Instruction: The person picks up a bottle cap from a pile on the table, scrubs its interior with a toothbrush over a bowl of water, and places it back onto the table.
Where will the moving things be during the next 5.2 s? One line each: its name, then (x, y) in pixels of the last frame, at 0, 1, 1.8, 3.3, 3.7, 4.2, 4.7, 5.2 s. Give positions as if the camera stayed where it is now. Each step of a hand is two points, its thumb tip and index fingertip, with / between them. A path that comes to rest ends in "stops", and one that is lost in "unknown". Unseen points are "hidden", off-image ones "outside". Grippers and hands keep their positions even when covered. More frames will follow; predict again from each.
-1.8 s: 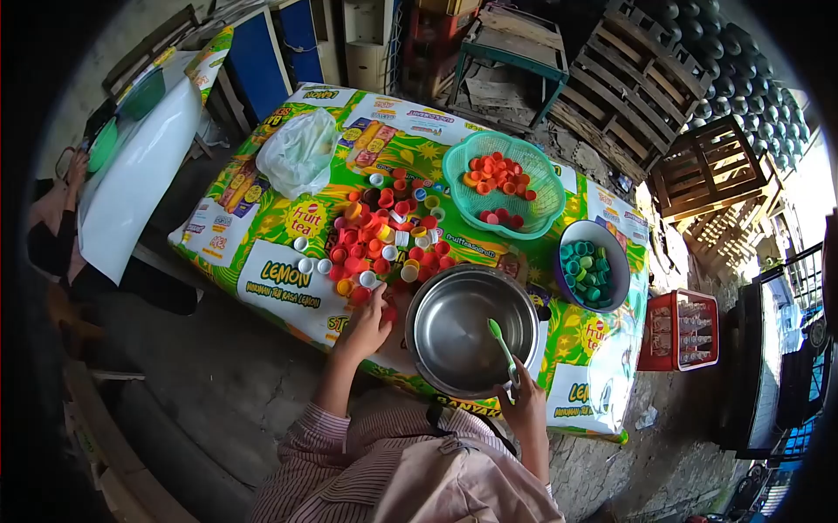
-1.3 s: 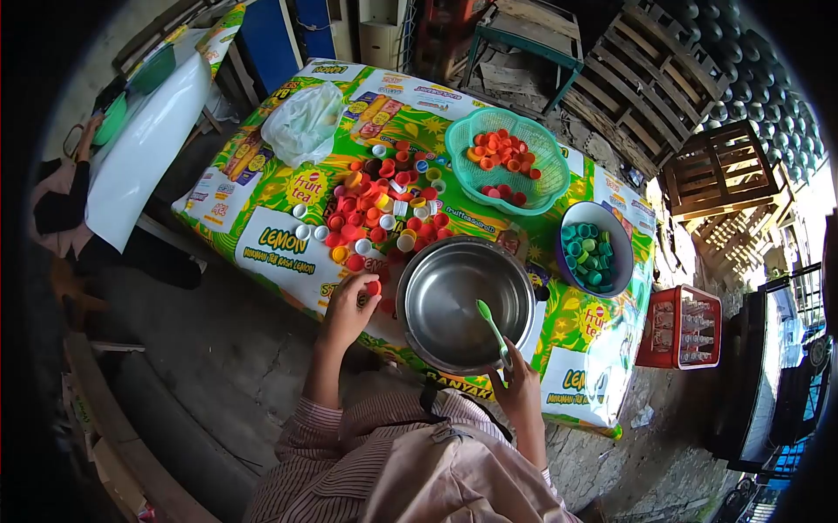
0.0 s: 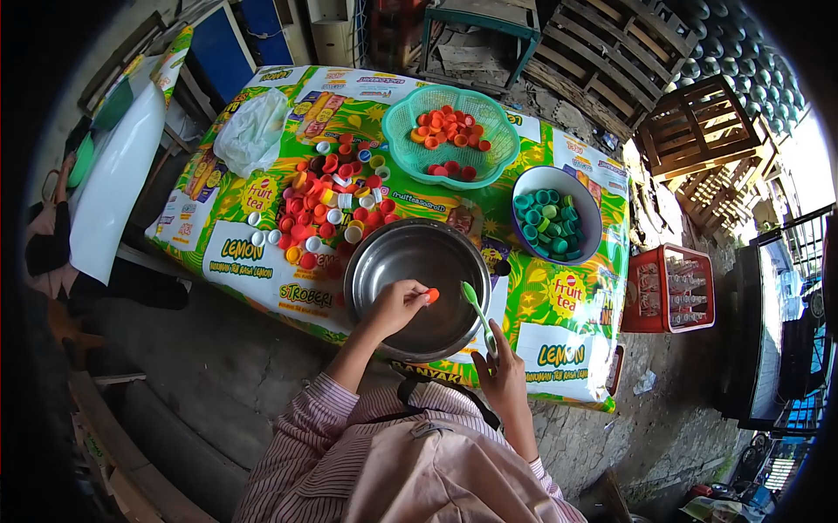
green and white toothbrush: (479, 315) (445, 293) (448, 296) (448, 299) (437, 309) (434, 305) (432, 309) (459, 311)
orange-red bottle cap: (431, 295) (422, 282) (421, 289) (418, 287) (416, 285) (419, 285) (418, 283) (409, 298)
left hand: (427, 299)/(426, 289) (410, 285)/(419, 284) (411, 290)/(420, 288) (410, 294)/(408, 264) (409, 292)/(415, 268) (408, 292)/(420, 278) (407, 288)/(417, 274) (414, 303)/(418, 284)
right hand: (477, 357)/(492, 323) (461, 336)/(458, 299) (464, 339)/(462, 303) (461, 343)/(460, 307) (454, 350)/(452, 316) (450, 346)/(451, 311) (452, 352)/(447, 317) (475, 351)/(477, 317)

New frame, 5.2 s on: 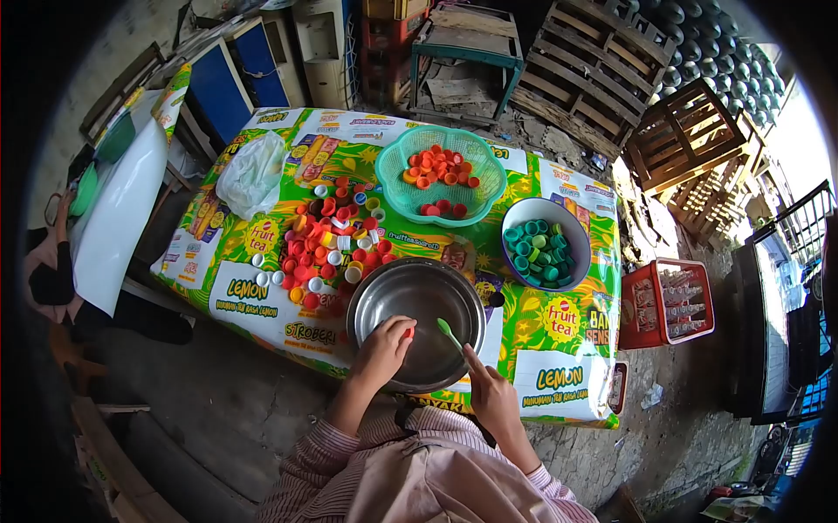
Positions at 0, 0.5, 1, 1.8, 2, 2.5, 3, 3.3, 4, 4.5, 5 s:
green and white toothbrush: (456, 343) (455, 346) (473, 344) (442, 330) (442, 331) (475, 329) (485, 344) (482, 345) (437, 336) (439, 332) (431, 337)
orange-red bottle cap: (407, 333) (412, 285) (409, 164) hidden hidden hidden hidden hidden hidden hidden hidden
orange-red bottle cap: hidden hidden hidden (341, 335) (354, 333) (396, 326) (417, 327) stops
left hand: (412, 338)/(415, 320) (415, 295)/(408, 290) (417, 165)/(406, 136) (341, 348)/(335, 329) (339, 351)/(337, 333) (402, 335)/(393, 321) (421, 336)/(421, 324) (422, 334)/(422, 318) (418, 329)/(417, 309) (407, 315)/(416, 307) (402, 313)/(415, 316)
right hand: (473, 379)/(472, 347) (468, 380)/(471, 347) (480, 380)/(483, 356) (462, 368)/(458, 335) (461, 366)/(458, 335) (487, 369)/(488, 340) (494, 382)/(498, 354) (492, 384)/(496, 356) (457, 374)/(452, 341) (451, 371)/(451, 338) (448, 374)/(445, 343)

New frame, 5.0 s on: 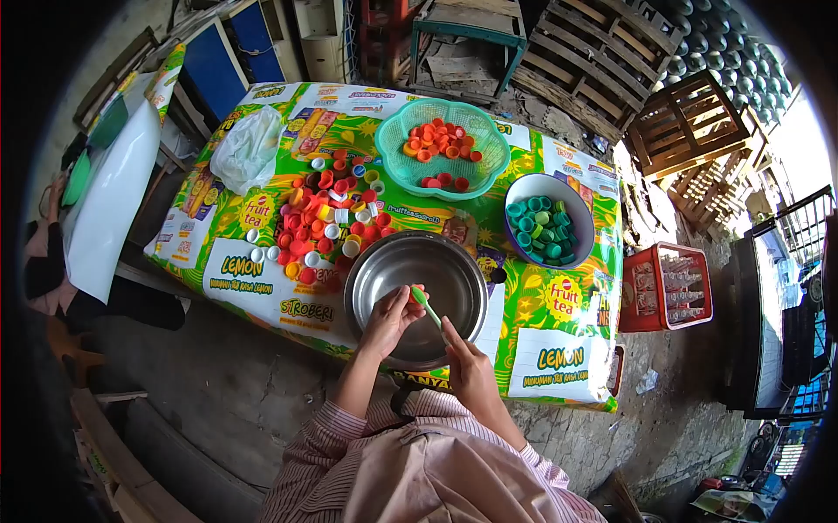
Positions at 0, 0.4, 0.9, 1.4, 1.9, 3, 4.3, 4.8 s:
green and white toothbrush: (432, 312) (439, 310) (442, 312) (442, 318) (448, 315) (438, 317) (457, 315) (462, 312)
orange-red bottle cap: (415, 295) (416, 296) (417, 295) (418, 296) (422, 300) (417, 300) (415, 311) (430, 154)
left hand: (402, 288)/(415, 291) (401, 290)/(418, 291) (410, 300)/(414, 280) (416, 305)/(411, 277) (418, 308)/(417, 283) (401, 298)/(413, 287) (419, 317)/(424, 301) (425, 150)/(433, 144)
right hand: (449, 352)/(447, 319) (450, 350)/(450, 318) (453, 352)/(455, 319) (455, 359)/(457, 325) (462, 355)/(464, 321) (452, 355)/(452, 322) (472, 353)/(472, 320) (469, 347)/(476, 320)

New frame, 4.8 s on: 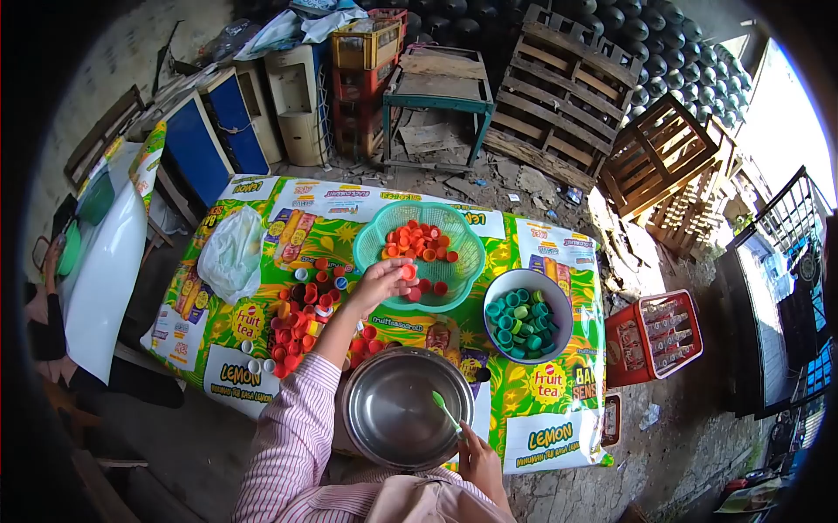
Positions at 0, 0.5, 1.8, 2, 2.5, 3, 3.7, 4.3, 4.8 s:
green and white toothbrush: (450, 417) (454, 421) (413, 437) (407, 437) (394, 433) (395, 433) (403, 436) (443, 434) (475, 436)
pinkish-red bottle cap: hidden hidden (271, 356) (259, 362) (266, 382) stops
orange-red bottle cap: hidden hidden hidden hidden hidden hidden hidden (335, 408) (407, 411)
left hand: (402, 270)/(409, 260) (325, 282)/(330, 270) (278, 363)/(273, 348) (266, 369)/(260, 355) (272, 393)/(266, 377) (278, 357)/(277, 349) (277, 350)/(275, 346) (337, 417)/(332, 402) (406, 418)/(414, 378)
right hand: (460, 447)/(464, 424) (456, 452)/(465, 429) (407, 466)/(418, 447) (403, 465)/(413, 446) (394, 462)/(401, 440) (394, 462)/(402, 441) (401, 465)/(410, 444) (441, 462)/(448, 441) (476, 463)/(483, 442)

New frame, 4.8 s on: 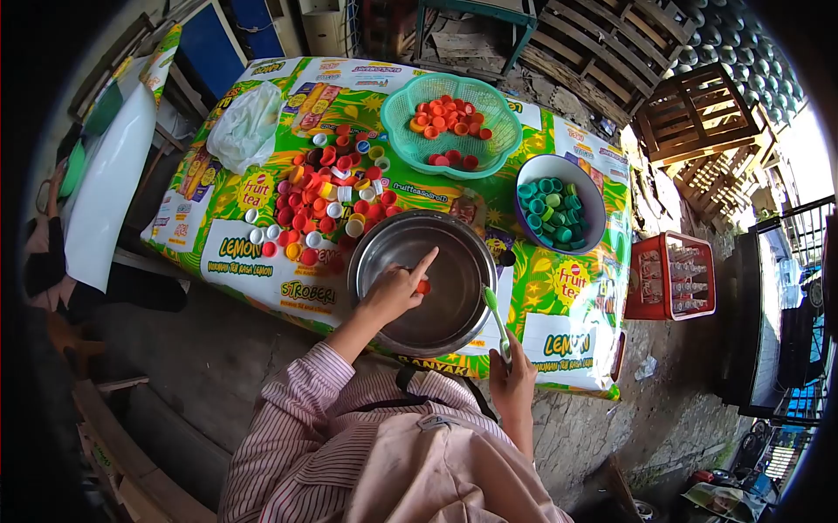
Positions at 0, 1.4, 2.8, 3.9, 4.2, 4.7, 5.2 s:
green and white toothbrush: (498, 319) (457, 289) (447, 297) (456, 296) (447, 305) stops
left hand: (419, 296)/(433, 248) (420, 280)/(430, 281) (414, 277)/(421, 270) stops
right hand: (494, 353)/(506, 327) (469, 333)/(470, 297) (465, 341)/(461, 304) (466, 344)/(468, 305) stops

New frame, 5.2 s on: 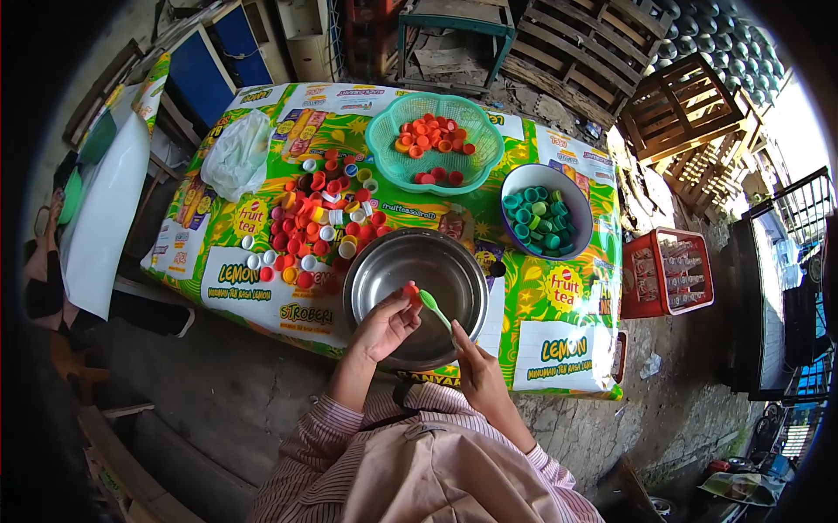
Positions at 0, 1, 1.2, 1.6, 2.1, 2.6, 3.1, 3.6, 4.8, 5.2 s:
green and white toothbrush: (441, 316) (419, 315) (437, 304) (443, 304) (458, 300) (465, 299) (463, 299) (437, 316) (432, 325) (433, 324)
orange-red bottle cap: (412, 294) (397, 290) (404, 294) (417, 289) (418, 295) (412, 144) hidden hidden hidden hidden
left hand: (403, 297)/(408, 285) (383, 292)/(398, 275) (388, 295)/(402, 278) (402, 293)/(413, 278) (423, 303)/(425, 288) (405, 122)/(397, 119) (274, 237)/(273, 230) (294, 259)/(290, 250) (289, 266)/(284, 248) (301, 261)/(292, 246)
right hand: (461, 355)/(459, 319) (447, 354)/(441, 319) (454, 352)/(449, 317) (462, 347)/(460, 313) (473, 343)/(475, 307) (476, 344)/(482, 311) (474, 339)/(477, 305) (448, 354)/(450, 320) (444, 362)/(447, 328) (444, 361)/(448, 327)

